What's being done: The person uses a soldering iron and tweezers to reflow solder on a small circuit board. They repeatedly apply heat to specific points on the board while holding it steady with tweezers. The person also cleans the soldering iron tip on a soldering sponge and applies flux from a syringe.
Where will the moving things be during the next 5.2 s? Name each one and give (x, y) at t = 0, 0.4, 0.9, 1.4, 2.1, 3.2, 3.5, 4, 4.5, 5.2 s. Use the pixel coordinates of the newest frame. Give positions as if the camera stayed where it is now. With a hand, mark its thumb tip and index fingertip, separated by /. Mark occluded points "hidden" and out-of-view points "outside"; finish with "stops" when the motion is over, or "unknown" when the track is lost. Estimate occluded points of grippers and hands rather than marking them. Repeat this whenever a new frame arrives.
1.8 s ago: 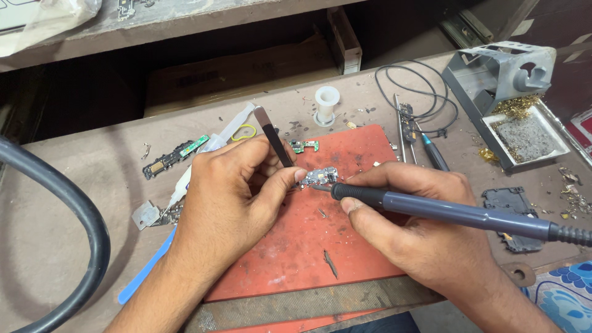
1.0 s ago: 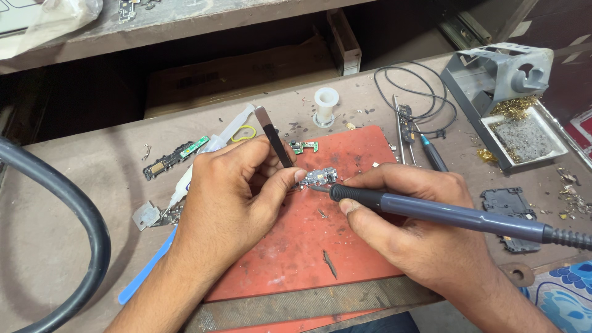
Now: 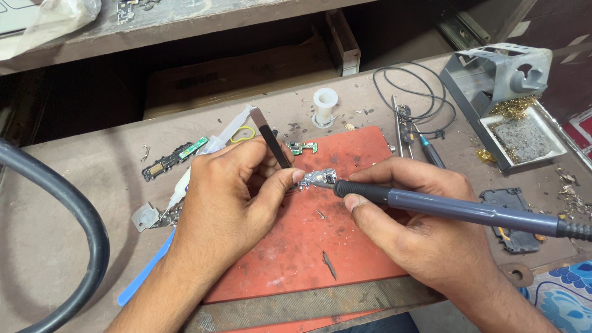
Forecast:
black metal tweezers: (272, 142) (271, 143) (271, 142) (271, 143) (272, 142) (270, 143) (270, 143) (270, 144) (270, 143) (287, 171)
left hand: (295, 173)/(271, 185) (296, 172)/(270, 185) (294, 172)/(269, 182) (295, 174)/(270, 183) (294, 174)/(269, 183) (295, 172)/(271, 184) (294, 172)/(271, 182) (293, 173)/(272, 182) (295, 172)/(270, 182) (308, 201)/(301, 191)
right hand: (351, 202)/(352, 187) (350, 201)/(351, 186) (352, 206)/(350, 191) (349, 208)/(351, 191) (351, 208)/(350, 191) (356, 210)/(357, 195) (351, 206)/(350, 191) (352, 207)/(351, 193) (351, 208)/(352, 193) (365, 196)/(360, 185)

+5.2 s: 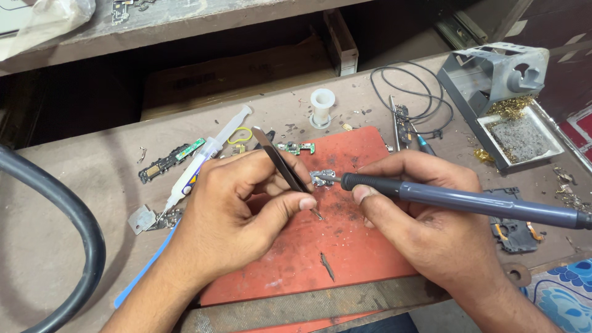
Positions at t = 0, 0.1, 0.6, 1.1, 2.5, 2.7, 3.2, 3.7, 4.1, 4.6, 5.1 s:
blue-grey soldering iron: (453, 199) (453, 199) (452, 200) (453, 199) (452, 199) (452, 198) (451, 199) (430, 219) (435, 216) (438, 212) (445, 211)
black metal tweezers: (285, 170) (282, 166) (288, 169) (285, 165) (266, 151) (276, 159) (277, 159) (268, 159) (266, 167) (290, 169) (295, 194)
small piece of solder wire: (319, 216) (319, 216) (320, 216) (320, 216) (303, 194) (310, 197) (321, 196) (334, 196) (337, 195) (339, 193) (339, 202)
left hand: (306, 200)/(299, 190) (301, 194)/(297, 183) (305, 202)/(295, 194) (305, 198)/(301, 186) (291, 176)/(270, 186) (299, 185)/(293, 174) (299, 187)/(293, 178) (302, 180)/(294, 165) (307, 182)/(297, 174) (309, 188)/(318, 183) (338, 216)/(332, 206)
right hand: (363, 195)/(359, 184) (362, 196)/(358, 185) (361, 196)/(357, 185) (362, 195)/(357, 185) (362, 193)/(360, 186) (361, 192)/(359, 185) (362, 196)/(359, 186) (338, 223)/(336, 171) (346, 209)/(344, 172) (355, 201)/(350, 165) (355, 203)/(354, 168)

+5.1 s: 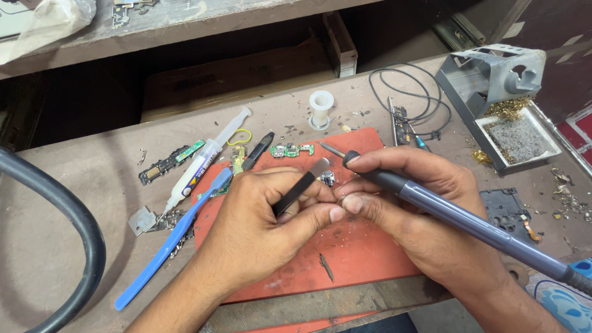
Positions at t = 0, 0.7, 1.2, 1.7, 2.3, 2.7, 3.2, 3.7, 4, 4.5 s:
blue-grey soldering iron: (444, 210) (439, 214) (433, 217) (429, 221) (436, 219) (433, 221) (436, 219) (440, 214) (434, 218) (434, 222)
black metal tweezers: (295, 193) (295, 195) (295, 195) (282, 184) (293, 191) (291, 191) (290, 189) (285, 185) (282, 175) (298, 186)
small piece of solder wire: (339, 202) (342, 198) (338, 200) (337, 191) (338, 196) (335, 201) (338, 195) (341, 186) (339, 188) hidden
left hand: (338, 215)/(332, 205) (327, 203)/(335, 180) (326, 203)/(322, 190) (310, 189)/(309, 186) (332, 204)/(324, 188) (330, 207)/(327, 186) (314, 194)/(312, 187) (314, 189)/(317, 165) (309, 189)/(315, 165) (318, 197)/(312, 196)

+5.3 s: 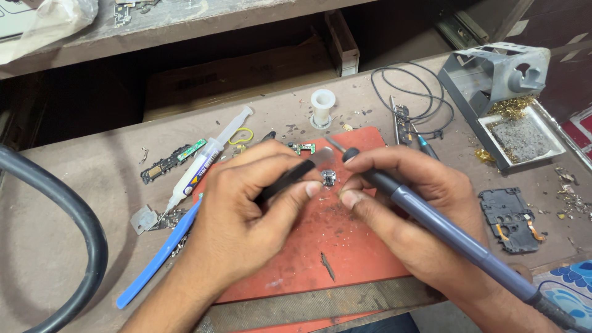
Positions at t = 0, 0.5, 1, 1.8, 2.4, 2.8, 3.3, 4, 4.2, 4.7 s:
blue-grey soldering iron: (433, 222) (442, 213) (443, 213) (465, 203) (455, 212) (452, 210) (446, 217) (443, 211) stops
black metal tweezers: (287, 179) (299, 208) (283, 166) (277, 163) (279, 159) (278, 153) stops
left hand: (311, 187)/(311, 179) (288, 213)/(289, 199) (285, 183)/(300, 150) (299, 193)/(270, 194) (306, 187)/(280, 187) (306, 173)/(282, 177) (305, 171)/(287, 169) stops
right hand: (346, 199)/(344, 165) (358, 187)/(361, 154) (359, 185)/(364, 153) (395, 159)/(380, 144) (369, 181)/(369, 153) (361, 192)/(362, 174) (353, 205)/(353, 185) (354, 207)/(357, 187) (348, 204)/(350, 181) (350, 204)/(351, 183)

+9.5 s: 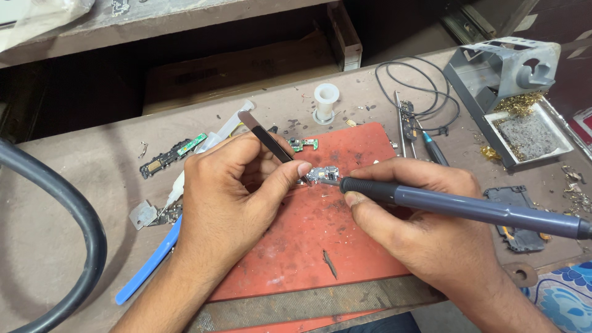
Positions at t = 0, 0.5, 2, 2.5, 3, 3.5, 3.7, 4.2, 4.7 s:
blue-grey soldering iron: (450, 204) (454, 200) (448, 204) (449, 203) (450, 203) (451, 202) (452, 202) (459, 197) (460, 197)
black metal tweezers: (271, 144) (273, 145) (274, 146) (275, 146) (275, 146) (274, 146) (273, 146) (278, 160) (259, 145)
left hand: (304, 165)/(291, 164) (303, 167)/(275, 181) (304, 167)/(267, 189) (303, 168)/(264, 190) (304, 168)/(267, 188) (302, 169)/(265, 189) (305, 168)/(274, 183) (301, 188)/(295, 177) (284, 163)/(277, 150)
right hand: (351, 200)/(353, 181) (358, 198)/(358, 183) (353, 201)/(351, 186) (355, 202)/(355, 187) (354, 201)/(354, 185) (356, 198)/(355, 183) (353, 198)/(353, 182) (361, 195)/(359, 180) (362, 188)/(363, 176)

